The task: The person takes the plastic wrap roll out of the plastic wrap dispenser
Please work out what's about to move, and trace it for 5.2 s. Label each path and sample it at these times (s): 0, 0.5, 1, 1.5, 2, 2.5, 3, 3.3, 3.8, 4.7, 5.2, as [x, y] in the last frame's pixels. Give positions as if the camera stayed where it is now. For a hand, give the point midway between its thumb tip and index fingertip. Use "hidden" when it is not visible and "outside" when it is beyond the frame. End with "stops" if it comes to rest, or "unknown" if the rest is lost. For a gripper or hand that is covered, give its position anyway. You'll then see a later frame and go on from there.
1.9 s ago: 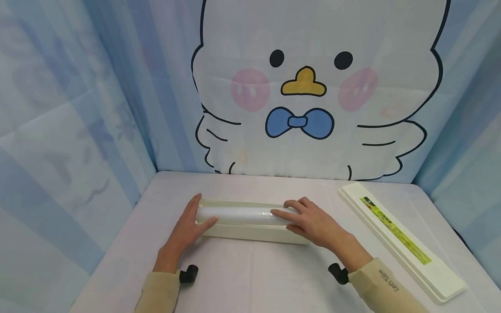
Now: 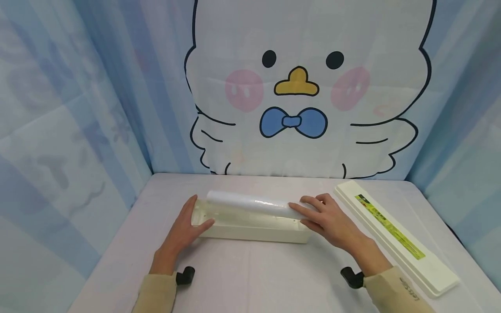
plastic wrap roll: [261, 205] [269, 200] [285, 199] [302, 201] [314, 205] [322, 206] [331, 206] [336, 210] [341, 214] [345, 215] [345, 217]
right hand: [296, 213] [305, 212] [318, 212] [334, 215] [346, 221] [351, 222] [358, 223] [361, 224] [366, 230] stops

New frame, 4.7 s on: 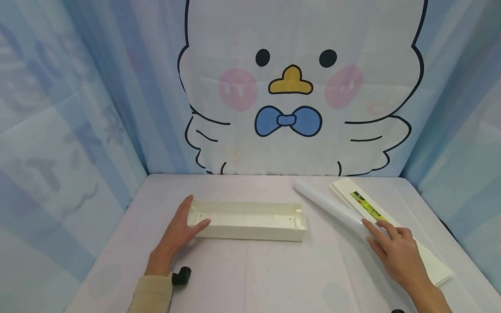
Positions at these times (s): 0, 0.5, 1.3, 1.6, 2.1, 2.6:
right hand: [366, 230] [363, 230] [360, 240] [359, 243] stops

